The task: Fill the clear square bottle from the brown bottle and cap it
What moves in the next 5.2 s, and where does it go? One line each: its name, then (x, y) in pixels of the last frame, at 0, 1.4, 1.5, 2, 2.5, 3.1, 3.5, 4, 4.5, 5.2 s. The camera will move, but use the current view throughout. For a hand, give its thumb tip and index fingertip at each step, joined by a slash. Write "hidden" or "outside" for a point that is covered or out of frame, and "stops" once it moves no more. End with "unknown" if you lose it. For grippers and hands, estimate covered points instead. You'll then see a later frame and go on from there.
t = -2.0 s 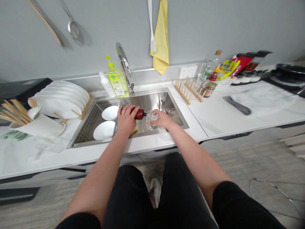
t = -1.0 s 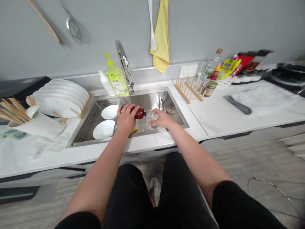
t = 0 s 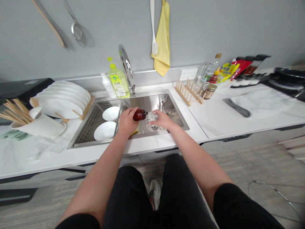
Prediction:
brown bottle: (139, 114) (135, 114) (135, 113) (133, 112) (134, 113) (136, 114) (140, 115) stops
clear square bottle: (153, 118) (155, 114) (155, 113) (158, 112) (156, 114) (154, 116) stops
left hand: (138, 120)/(138, 109) (139, 119)/(133, 107) (139, 119)/(133, 107) (139, 118)/(131, 107) (139, 118)/(131, 107) (137, 119)/(136, 107) (137, 120)/(139, 109) (137, 119)/(140, 109) stops
right hand: (149, 124)/(152, 114) (151, 120)/(156, 108) (151, 120)/(155, 109) (155, 112)/(160, 105) (152, 117)/(158, 107) (150, 123)/(152, 113) (150, 124)/(152, 113) stops

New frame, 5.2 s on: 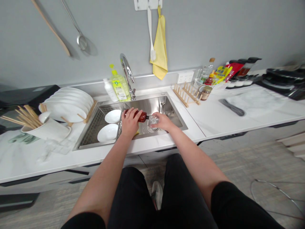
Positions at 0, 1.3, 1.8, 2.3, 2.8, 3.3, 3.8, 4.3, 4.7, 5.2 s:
brown bottle: (141, 116) (142, 116) (133, 114) (111, 145) stops
clear square bottle: (154, 120) (155, 120) (153, 118) (155, 117) (158, 129) (163, 155) (163, 168) (160, 204) (161, 224) outside
white pump cap: (44, 157) (44, 157) (44, 157) (44, 157) (44, 157) (33, 162) (28, 173) (118, 213) (139, 224) outside
left hand: (137, 119)/(143, 111) (139, 121)/(141, 111) (138, 119)/(129, 109) (120, 148)/(108, 140) (120, 151)/(105, 137) (44, 160)/(28, 162) (31, 173)/(22, 180) outside outside outside
right hand: (150, 127)/(151, 116) (150, 126)/(151, 116) (150, 123)/(153, 113) (151, 122)/(154, 112) (154, 136)/(159, 123) (158, 164)/(163, 146) (157, 179)/(163, 156) (155, 220)/(157, 187) outside/(157, 208) outside/(157, 220)

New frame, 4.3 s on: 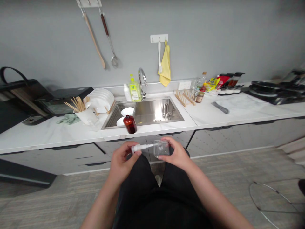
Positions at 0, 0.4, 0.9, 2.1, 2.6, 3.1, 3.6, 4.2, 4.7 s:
clear square bottle: (162, 149) (164, 156) (167, 163) (169, 165) (167, 165) (169, 167) (191, 118) (193, 108) (193, 107)
white pump cap: (139, 148) (151, 153) (160, 161) (163, 164) (161, 163) (164, 162) (190, 115) (193, 105) (193, 104)
left hand: (141, 151)/(138, 147) (151, 157)/(152, 155) (157, 162)/(168, 157) (160, 165)/(166, 162) (160, 164)/(167, 160) (167, 165)/(175, 160) (110, 129)/(112, 131) (111, 122)/(114, 123) (112, 122)/(115, 123)
right hand: (159, 157)/(161, 140) (160, 164)/(160, 146) (160, 169)/(160, 151) (161, 173)/(161, 153) (161, 174)/(161, 154) (169, 179)/(161, 157) (186, 120)/(194, 115) (189, 108)/(197, 105) (187, 110)/(201, 105)

